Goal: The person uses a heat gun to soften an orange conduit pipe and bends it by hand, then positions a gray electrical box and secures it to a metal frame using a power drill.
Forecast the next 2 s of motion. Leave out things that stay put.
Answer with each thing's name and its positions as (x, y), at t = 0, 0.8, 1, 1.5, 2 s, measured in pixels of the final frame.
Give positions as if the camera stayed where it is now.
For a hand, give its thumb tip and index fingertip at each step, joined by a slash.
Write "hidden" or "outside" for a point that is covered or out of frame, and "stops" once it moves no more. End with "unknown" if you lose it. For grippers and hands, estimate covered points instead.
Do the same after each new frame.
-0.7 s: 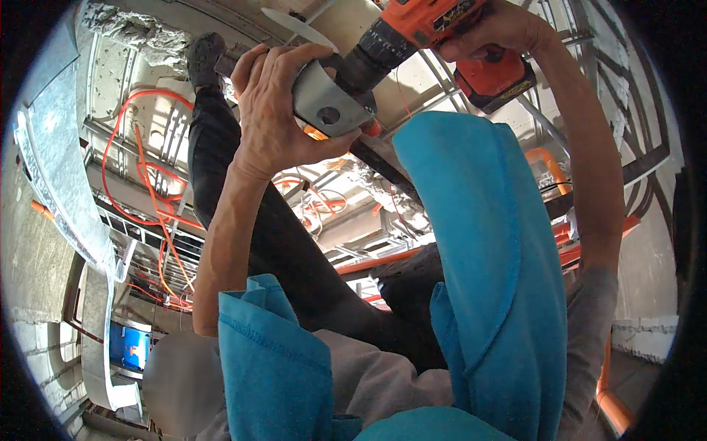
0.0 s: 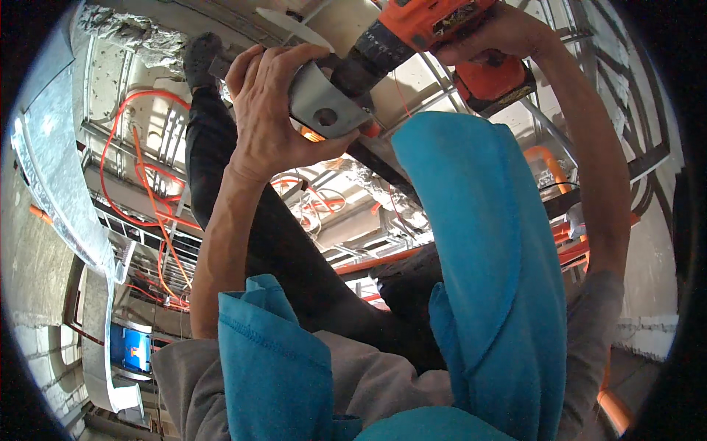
orange and black cordless drill: (425, 24) (437, 31) (437, 32) (441, 40) (439, 47)
right hand: (441, 64)/(435, 51) (447, 70)/(449, 57) (451, 74)/(452, 60) (446, 88)/(444, 68) (438, 88)/(435, 72)

